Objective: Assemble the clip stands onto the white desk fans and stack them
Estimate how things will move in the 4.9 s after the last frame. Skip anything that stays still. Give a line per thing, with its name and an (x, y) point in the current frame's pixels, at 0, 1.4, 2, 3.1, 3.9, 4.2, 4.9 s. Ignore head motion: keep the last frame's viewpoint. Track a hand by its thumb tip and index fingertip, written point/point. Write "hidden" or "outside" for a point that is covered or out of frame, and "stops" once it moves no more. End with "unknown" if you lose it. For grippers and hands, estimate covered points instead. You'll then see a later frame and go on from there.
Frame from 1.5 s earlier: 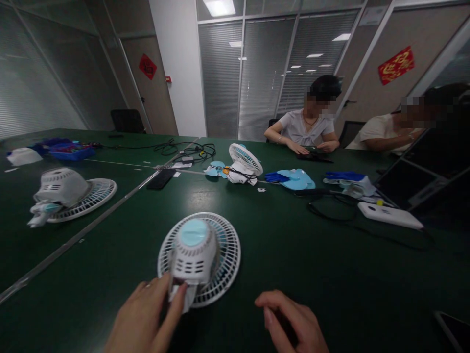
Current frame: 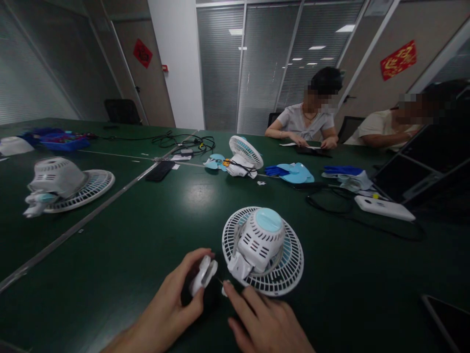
white desk fan with blue cap: (262, 246) (262, 246) (263, 242) (262, 242) (262, 242) (262, 241) (271, 218)
white clip stand bracket: (203, 275) (224, 270) (225, 269) (230, 273) (230, 273) (232, 272) (247, 236)
white knob screw: (225, 287) (236, 333) (248, 272) (246, 273) (246, 275) (248, 271) (258, 235)
left hand: (201, 285)/(211, 255) (231, 274)/(226, 264) (228, 275)/(229, 263) (228, 277)/(231, 265) (228, 278)/(230, 265) (232, 281)/(232, 265) (247, 244)/(243, 233)
right hand: (237, 314)/(227, 286) (234, 338)/(229, 318) (249, 280)/(243, 266) (256, 276)/(251, 285) (258, 279)/(249, 278) (257, 281)/(248, 268) (266, 242)/(258, 235)

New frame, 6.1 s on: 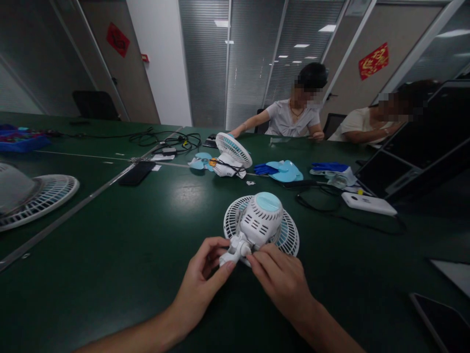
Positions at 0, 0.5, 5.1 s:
white desk fan with wire hook: (23, 196) (23, 196) (61, 192)
white desk fan with blue cap: (261, 225) (262, 225) outside
left hand: (234, 261)/(230, 248) (234, 260)/(230, 242) (17, 200)/outside
right hand: (254, 257)/(252, 260) (253, 255)/(256, 269) (252, 264)/(255, 282)

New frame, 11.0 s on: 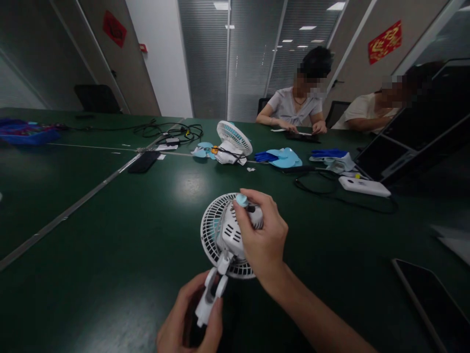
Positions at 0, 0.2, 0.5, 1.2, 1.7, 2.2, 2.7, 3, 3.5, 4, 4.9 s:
white desk fan with wire hook: (231, 233) (231, 234) (231, 234) (238, 228) stops
white clip stand bracket: hidden hidden (213, 278) (216, 275) (212, 273) (215, 274) (209, 269) (208, 268) (208, 269) (212, 270) (214, 268)
light blue wing knob: (242, 200) (239, 200) (243, 205) (245, 273) (239, 279) (229, 267) (222, 265) (222, 264) (221, 265) (225, 267) (228, 269)
right hand: (239, 204)/(240, 194) (238, 204)/(240, 195) (241, 212)/(244, 204) (234, 281)/(253, 287) (246, 286)/(237, 288) (238, 275)/(227, 274) (229, 274)/(224, 272) (228, 277)/(223, 271) (229, 275)/(224, 272) (235, 275)/(227, 273) (232, 278)/(228, 277)

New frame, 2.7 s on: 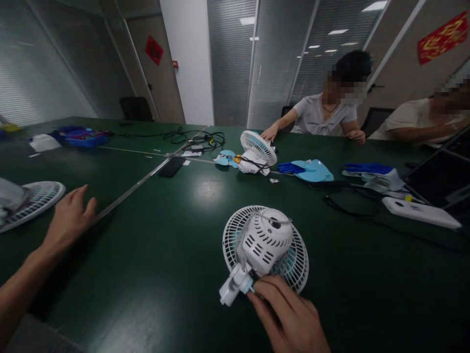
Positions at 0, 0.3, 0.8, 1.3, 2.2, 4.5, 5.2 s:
left hand: (102, 195)/(90, 188) (102, 193)/(104, 194) (124, 212)/(123, 212) (231, 270)/(241, 271) (234, 303)/(240, 269) (214, 307)/(225, 290) (234, 304)/(240, 270)

